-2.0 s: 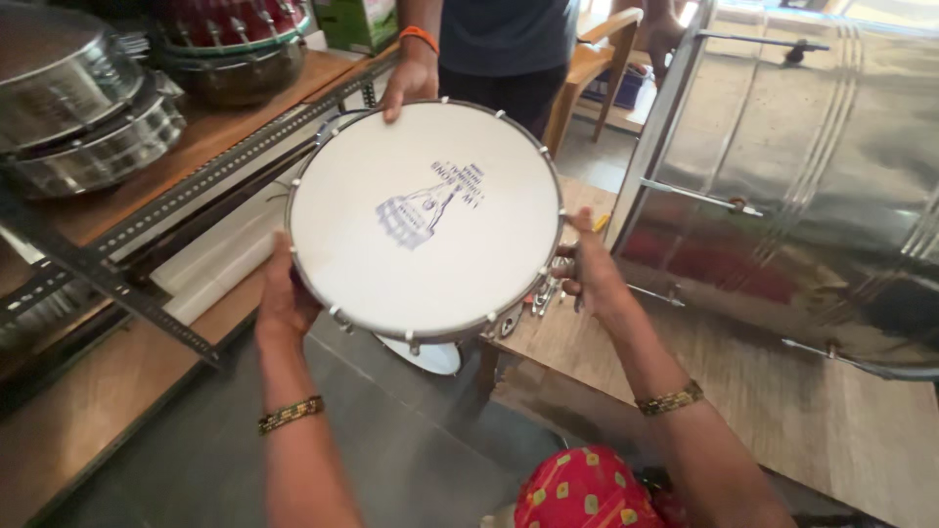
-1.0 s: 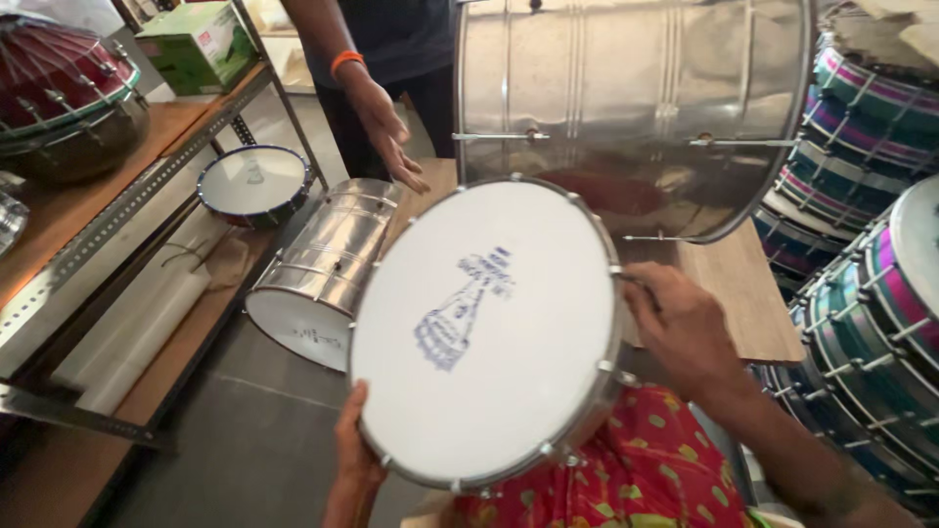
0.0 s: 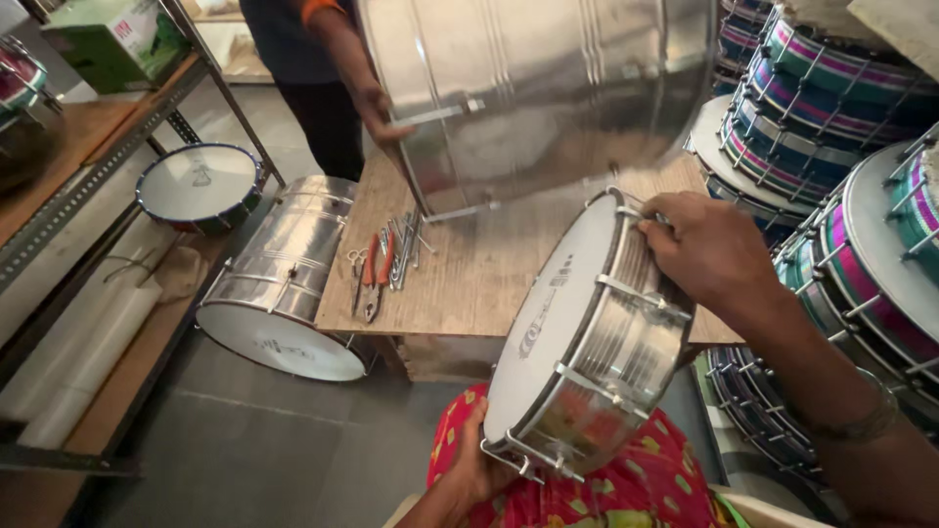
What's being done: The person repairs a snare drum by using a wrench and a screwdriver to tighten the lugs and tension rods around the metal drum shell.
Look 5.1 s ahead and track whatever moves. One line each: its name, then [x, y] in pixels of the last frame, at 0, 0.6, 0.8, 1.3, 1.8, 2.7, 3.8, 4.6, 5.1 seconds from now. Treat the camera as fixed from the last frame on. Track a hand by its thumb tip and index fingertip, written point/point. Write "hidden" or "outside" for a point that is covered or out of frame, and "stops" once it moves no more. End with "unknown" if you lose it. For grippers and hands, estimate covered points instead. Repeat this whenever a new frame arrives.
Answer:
steel snare drum with white head: [587, 337] [574, 301] [572, 276] [568, 257] [552, 265] [572, 265] [568, 271] [562, 265] [571, 271]
small steel wrench: hidden hidden hidden hidden hidden [656, 186] [626, 161] [598, 200] [651, 215]
left hand: [483, 400]/[532, 410] [491, 376]/[538, 378] [501, 356]/[543, 354] [475, 309]/[463, 319] [529, 115]/[525, 101] [556, 141]/[552, 135] [543, 166]/[544, 141] [538, 143]/[545, 132] [550, 154]/[559, 134]
right hand: [645, 226]/[647, 219] [587, 184]/[602, 186] [571, 157]/[584, 155] [563, 137]/[566, 134] [543, 120]/[547, 116] [647, 182]/[643, 182] [632, 118]/[632, 114] [605, 252]/[617, 240] [675, 232]/[683, 235]

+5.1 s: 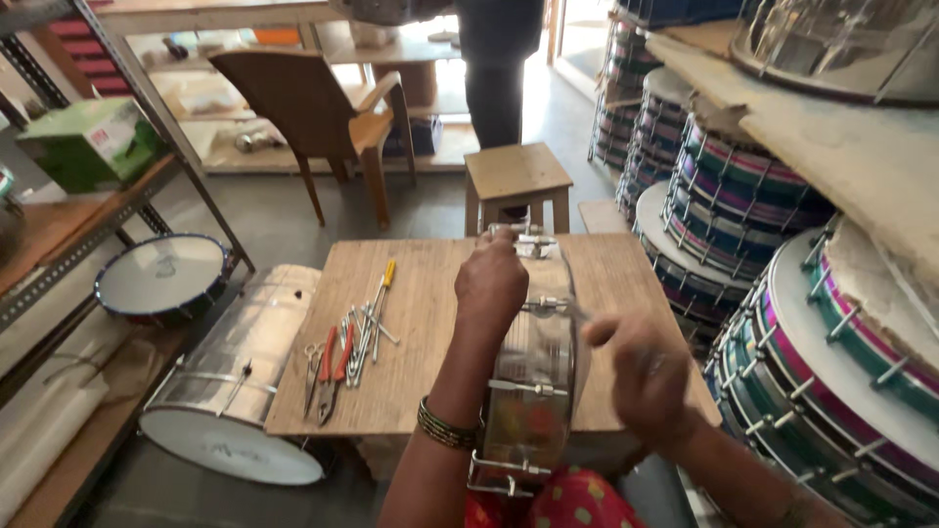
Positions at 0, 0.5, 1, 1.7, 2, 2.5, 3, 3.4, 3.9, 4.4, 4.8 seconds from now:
steel snare drum with white head: [528, 364] [533, 365] [525, 362] [533, 361] [533, 361] [534, 364] [532, 370] [537, 367] [534, 371] [541, 386] [539, 394]
small steel wrench: [590, 320] [578, 277] [550, 342] [574, 270] [568, 274] [608, 292] [609, 288] [610, 285] [573, 299] [618, 250] [579, 247]
left hand: [503, 254]/[511, 234] [507, 262]/[511, 246] [503, 261]/[512, 245] [506, 263]/[510, 248] [507, 261]/[513, 245] [504, 263]/[511, 247] [505, 264]/[515, 247] [507, 268]/[516, 250] [509, 271]/[514, 254] [508, 314]/[516, 288] [502, 329]/[511, 300]
right hand: [613, 336]/[620, 340] [579, 240]/[573, 234] [548, 401]/[549, 386] [579, 227]/[575, 223] [564, 236]/[560, 233] [629, 276]/[633, 265] [565, 301]/[564, 291] [628, 258]/[624, 249] [557, 299]/[557, 291] [635, 216]/[641, 199] [580, 205]/[576, 200]

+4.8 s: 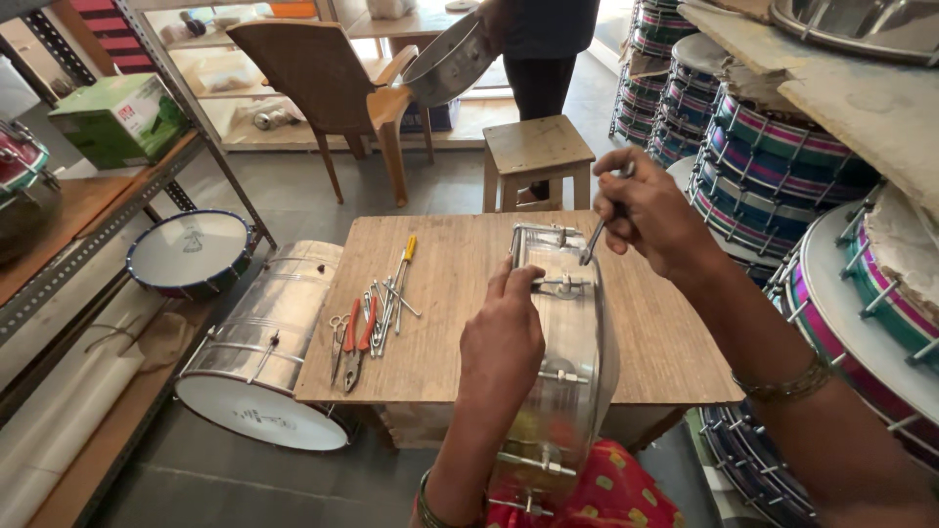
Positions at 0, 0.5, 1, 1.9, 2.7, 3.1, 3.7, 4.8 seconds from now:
small steel wrench: [603, 220] [586, 232] [587, 261] [588, 238] [623, 240] [588, 233] [612, 280] [601, 239]
right hand: [605, 176]/[601, 171] [578, 192]/[572, 190] [574, 259]/[578, 240] [587, 188]/[582, 190] [653, 202]/[649, 195] [578, 181]/[573, 192] [622, 282]/[621, 268] [599, 199]/[596, 198]

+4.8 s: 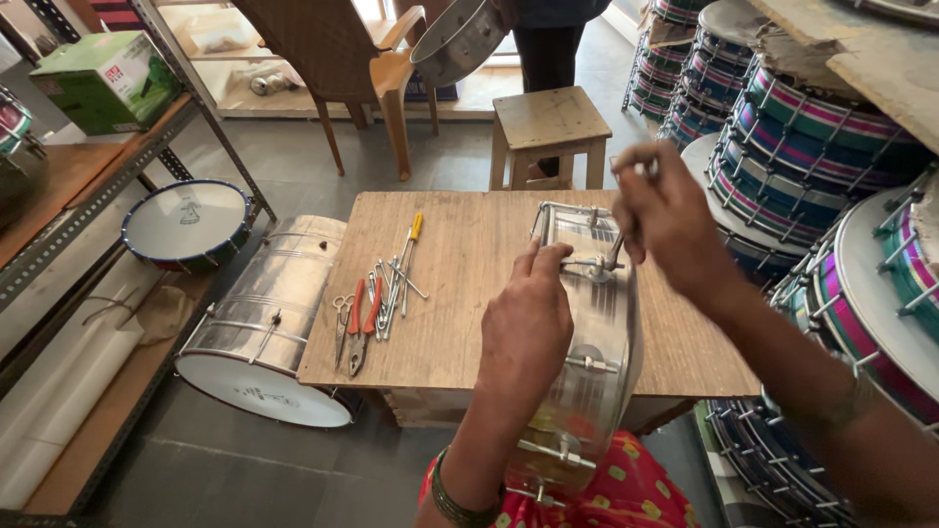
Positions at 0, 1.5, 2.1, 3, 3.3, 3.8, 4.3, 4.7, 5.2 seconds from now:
small steel wrench: [628, 223] [714, 200] [628, 255] [630, 252] [626, 241] [622, 254] [708, 218] [706, 258] outside
steel tension rod: [590, 263] [567, 255] [564, 255] [569, 255] [567, 252] [565, 245] [570, 248] [574, 248] [578, 236]
left hand: [552, 280]/[561, 248] [546, 264]/[518, 246] [547, 266]/[522, 262] [548, 265]/[518, 257] [549, 262]/[517, 255] [548, 259]/[507, 244] [545, 263]/[518, 252] [546, 260]/[517, 249] [543, 250]/[520, 233]
right hand: [628, 178]/[624, 177] [705, 205]/[685, 202] [602, 263]/[599, 251] [604, 260]/[610, 239] [604, 250]/[605, 240] [610, 260]/[602, 245] [665, 222]/[650, 218] [666, 254]/[652, 235] [924, 290]/[897, 273]

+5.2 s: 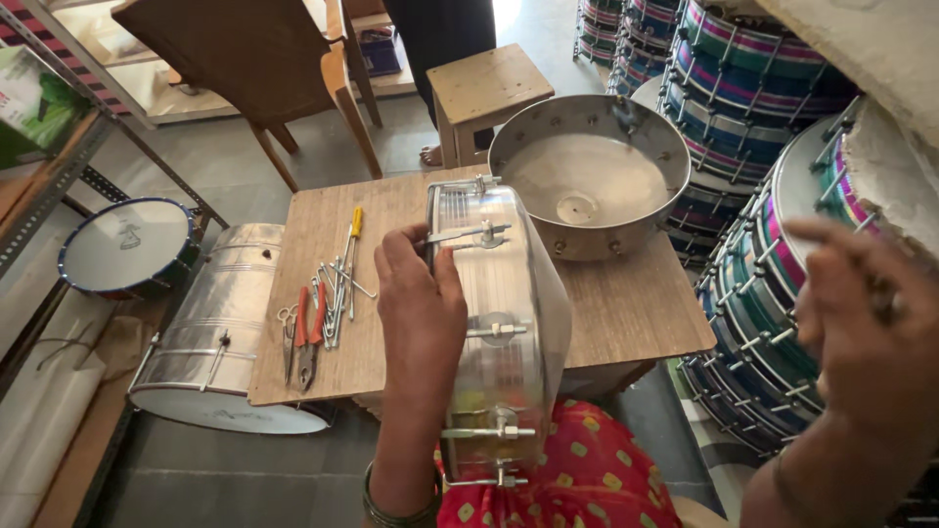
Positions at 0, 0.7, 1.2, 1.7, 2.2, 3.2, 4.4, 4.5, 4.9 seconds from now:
small steel wrench: [883, 302] [710, 304] [696, 307] [631, 307] [544, 239] [538, 239] hidden hidden [541, 238]
steel tension rod: [468, 232] [458, 220] [464, 221] [480, 240] [466, 257] [452, 256] stops
left hand: [445, 247]/[419, 231] [435, 238]/[403, 207] [442, 239]/[410, 206] [459, 248]/[432, 249] [460, 262]/[434, 258] [457, 259]/[433, 260] [452, 257]/[427, 254] stops
right hand: [827, 245]/[802, 228] [670, 274]/[726, 216] [657, 281]/[700, 224] [583, 293]/[572, 269] [519, 251]/[533, 226] [508, 244]/[514, 219] [531, 250]/[518, 214] [529, 298]/[509, 257] [512, 244]/[509, 224]

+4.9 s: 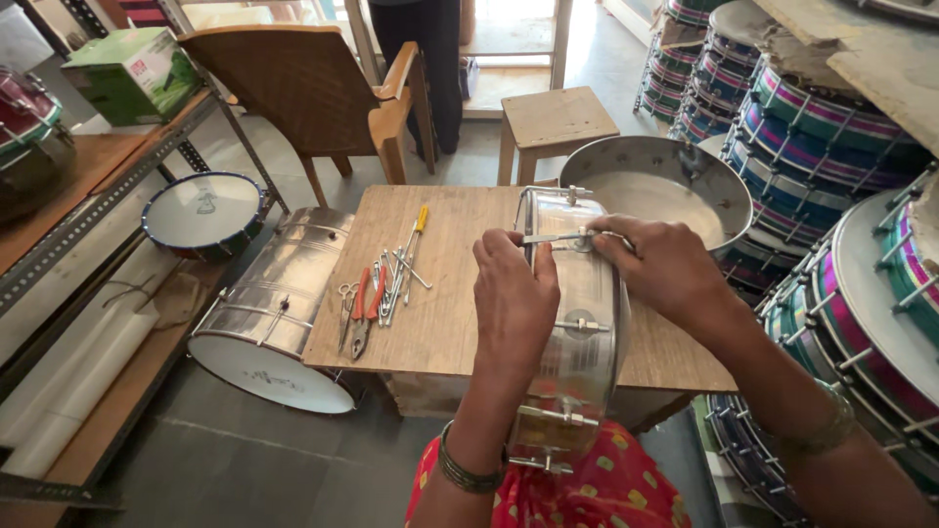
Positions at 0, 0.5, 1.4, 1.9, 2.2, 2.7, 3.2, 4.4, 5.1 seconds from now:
steel snare drum with white head: [569, 329] [566, 330] [559, 326] [567, 327] [561, 322] [541, 302] [540, 300] [556, 303] [553, 302]
small steel wrench: [624, 242] [623, 237] [652, 230] [615, 193] [623, 221] [634, 259] [643, 289] hidden hidden
steel tension rod: [558, 236] [553, 236] [603, 231] [584, 213] [598, 257] [615, 313] [629, 355] stops
left hand: [546, 246]/[513, 239] [545, 251]/[515, 220] [530, 246]/[534, 228] [542, 251]/[556, 226] [531, 235]/[529, 232] [511, 264]/[506, 252] [514, 259]/[507, 249] [545, 261]/[513, 248] [539, 251]/[508, 245]
right hand: [597, 243]/[594, 228] [595, 245]/[592, 225] [635, 239]/[636, 222] [578, 193]/[570, 175] [605, 180]/[598, 161] [643, 329]/[638, 323] [616, 276]/[614, 269] [587, 269]/[589, 246] [606, 283]/[600, 247]

